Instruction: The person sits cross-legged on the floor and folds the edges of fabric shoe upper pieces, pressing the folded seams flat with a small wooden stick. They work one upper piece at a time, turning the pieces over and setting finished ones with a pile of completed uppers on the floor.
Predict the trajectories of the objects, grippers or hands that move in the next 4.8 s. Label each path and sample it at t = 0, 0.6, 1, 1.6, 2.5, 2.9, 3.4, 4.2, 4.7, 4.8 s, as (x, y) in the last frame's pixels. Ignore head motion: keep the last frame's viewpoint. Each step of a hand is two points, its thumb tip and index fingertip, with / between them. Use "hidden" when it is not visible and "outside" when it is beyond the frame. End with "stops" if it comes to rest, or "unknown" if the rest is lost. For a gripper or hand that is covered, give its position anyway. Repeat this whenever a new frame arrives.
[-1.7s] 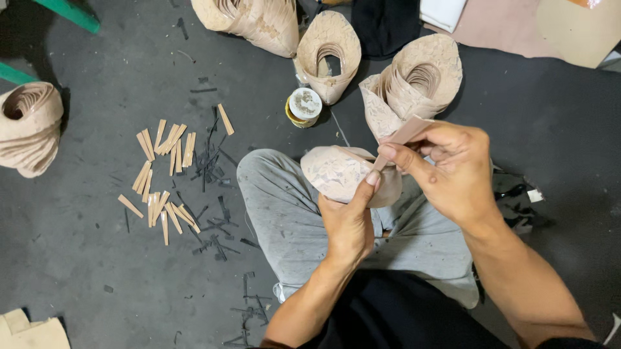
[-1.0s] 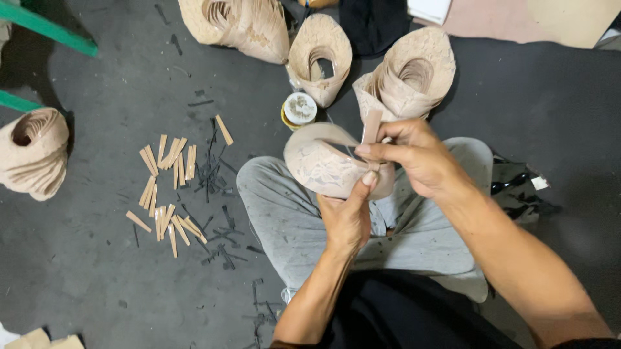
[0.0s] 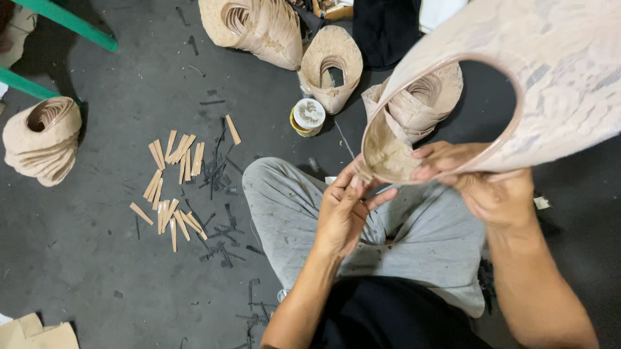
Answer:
beige lace shoe upper: (519, 87) (477, 117) (420, 232) (395, 262) (406, 262) (413, 265) (416, 264) (415, 273) (419, 274) (422, 274)
tapered tan strip: (363, 172) (382, 200) (382, 189) (382, 174) (381, 185) (381, 198) (379, 189) stops
left hand: (361, 180)/(370, 154) (364, 194)/(370, 179) (357, 183)/(359, 179) (352, 195)/(354, 188) (355, 193)/(357, 184) (358, 193)/(360, 185) (359, 191)/(360, 181) (373, 191)/(372, 183) stops
right hand: (447, 179)/(445, 168) (468, 207)/(426, 215) (462, 236)/(416, 195) (396, 186)/(389, 144) (390, 195)/(393, 171) (399, 214)/(400, 200) (398, 196)/(398, 183) (394, 197)/(392, 185) (388, 198)/(390, 187) (389, 198)/(390, 185)

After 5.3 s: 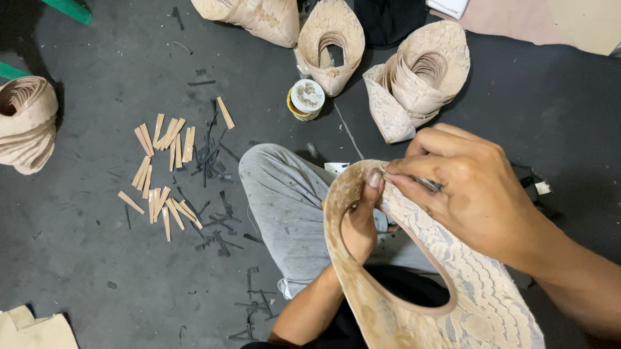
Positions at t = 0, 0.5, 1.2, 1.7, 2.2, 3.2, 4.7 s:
beige lace shoe upper: (427, 269) (413, 263) (412, 243) (405, 230) (406, 238) (394, 237) (387, 249)
tapered tan strip: (385, 174) (381, 163) (400, 160) hidden hidden hidden hidden
left hand: (376, 179)/(383, 179) (373, 174)/(382, 171) (371, 175)/(373, 169) (370, 177)/(373, 170) (369, 184)/(378, 179) (366, 190)/(372, 184) (359, 202)/(365, 198)
right hand: (394, 188)/(392, 171) (380, 177)/(372, 116) (387, 169)/(378, 85) (408, 168)/(393, 106) (401, 182)/(392, 127) (407, 186)/(400, 134) (397, 199)/(402, 141)

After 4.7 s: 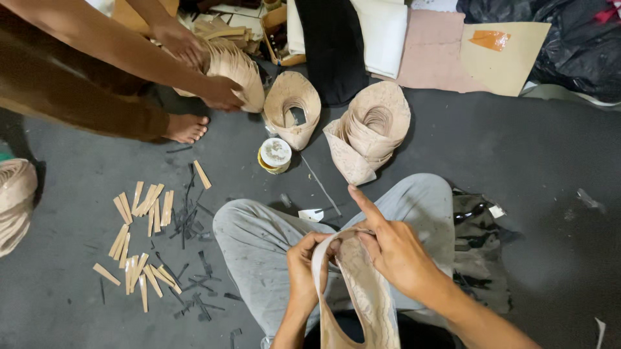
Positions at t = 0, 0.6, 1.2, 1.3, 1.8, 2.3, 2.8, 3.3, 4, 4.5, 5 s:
beige lace shoe upper: (359, 286) (354, 253) (343, 196) (343, 189) (343, 197) (350, 194) (373, 53) (308, 119) hidden hidden hidden
beige lace shoe upper: hidden hidden hidden hidden hidden hidden hidden (387, 129) (396, 105) (372, 108) (473, 31)
left hand: (331, 244)/(337, 239) (315, 216)/(327, 213) (326, 202)/(332, 199) (324, 197)/(330, 205) (333, 206)/(337, 215) (338, 212)/(344, 211) (258, 231)/(244, 219) (263, 232)/(253, 220) (240, 212)/(229, 201) (380, 151)/(381, 124) (377, 147)/(368, 128)
right hand: (360, 236)/(355, 185) (374, 199)/(363, 165) (366, 197)/(377, 141) (363, 196)/(377, 137) (352, 208)/(363, 153) (362, 210)/(352, 195) (344, 93)/(346, 84) (340, 118)/(336, 104) (396, 89)/(397, 80) (378, 94)/(376, 88) (485, 58)/(491, 38)

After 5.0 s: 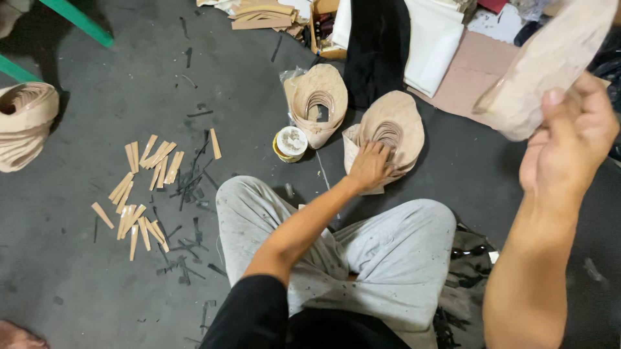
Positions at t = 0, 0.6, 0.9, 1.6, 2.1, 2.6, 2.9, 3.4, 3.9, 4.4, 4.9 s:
beige lace shoe upper: (548, 68) (277, 184) (184, 231) (212, 290) (187, 247) (303, 186) (342, 196) (335, 194) (336, 190) (339, 188) (343, 190)
tapered tan strip: (214, 143) (214, 143) (214, 143) (235, 148) (243, 148) (413, 196) (434, 193) (452, 191) (451, 171) (393, 143) (417, 121)
left hand: (404, 161)/(400, 139) (260, 199)/(264, 192) (191, 245)/(173, 225) (194, 306)/(202, 289) (174, 274)/(177, 256) (310, 201)/(312, 180) (337, 195)/(335, 169) (327, 195)/(333, 186) (331, 194)/(335, 182) (340, 193)/(345, 183) (342, 193)/(345, 183)
right hand: (551, 100)/(564, 80) (331, 225)/(326, 209) (304, 193)/(299, 185) (248, 164)/(254, 156) (270, 157)/(273, 154) (437, 212)/(440, 206) (450, 193)/(452, 187) (447, 198)/(451, 184) (424, 189)/(430, 170) (386, 159)/(391, 138) (407, 146)/(414, 127)

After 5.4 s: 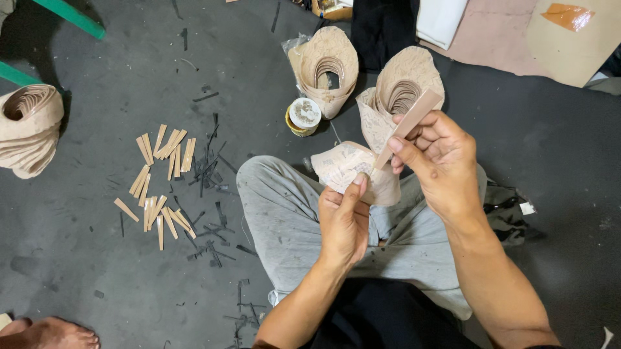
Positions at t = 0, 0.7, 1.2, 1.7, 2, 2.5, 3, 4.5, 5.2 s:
beige lace shoe upper: (354, 174) (353, 174) (353, 175) (349, 176) (346, 177) (342, 172) (349, 181) (344, 169) (336, 171)
tapered tan strip: (407, 129) (405, 134) (403, 134) (399, 137) (397, 141) (405, 211) (403, 146) (388, 143) (370, 131)
left hand: (359, 178)/(360, 169) (359, 180)/(361, 172) (359, 179)/(360, 170) (368, 181)/(363, 170) (367, 181)/(360, 171) (370, 187)/(357, 171) (369, 187)/(360, 172) (368, 190)/(360, 172) (339, 173)/(334, 157)
right hand: (392, 141)/(396, 121) (389, 147)/(393, 127) (387, 145)/(392, 127) (384, 148)/(387, 131) (382, 151)/(386, 134) (387, 201)/(399, 189) (394, 151)/(396, 134) (382, 155)/(380, 149) (414, 138)/(410, 131)

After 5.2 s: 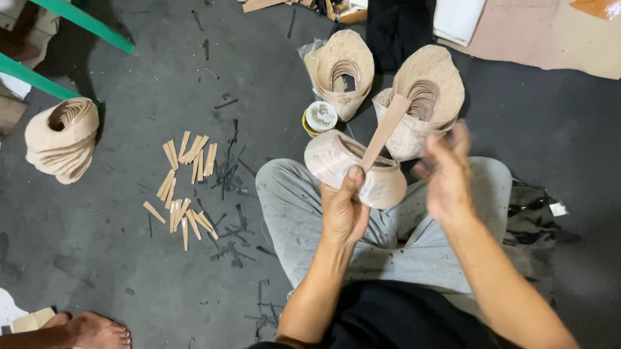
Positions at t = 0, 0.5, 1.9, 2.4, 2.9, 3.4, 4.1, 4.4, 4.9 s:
beige lace shoe upper: (351, 172) (516, 82) (433, 269) (421, 284) (445, 295) (441, 295) (454, 302) (446, 297) (445, 299)
tapered tan strip: (385, 131) (369, 173) hidden (403, 226) (412, 231) (412, 231) (427, 244) (425, 235) (415, 240)
left hand: (355, 174)/(349, 158) (372, 182)/(369, 151) (375, 218)/(380, 214) (381, 225)/(388, 216) (385, 228)/(394, 223) (388, 230)/(395, 221) (400, 241)/(403, 223) (394, 234)/(401, 222) (398, 240)/(399, 219)
right hand: (431, 137)/(428, 130) (493, 151)/(488, 145) (431, 182)/(415, 156) (422, 203)/(404, 174) (425, 246)/(436, 234) (439, 257)/(435, 235) (421, 230)/(405, 178) (430, 219)/(414, 172) (429, 253)/(437, 239)

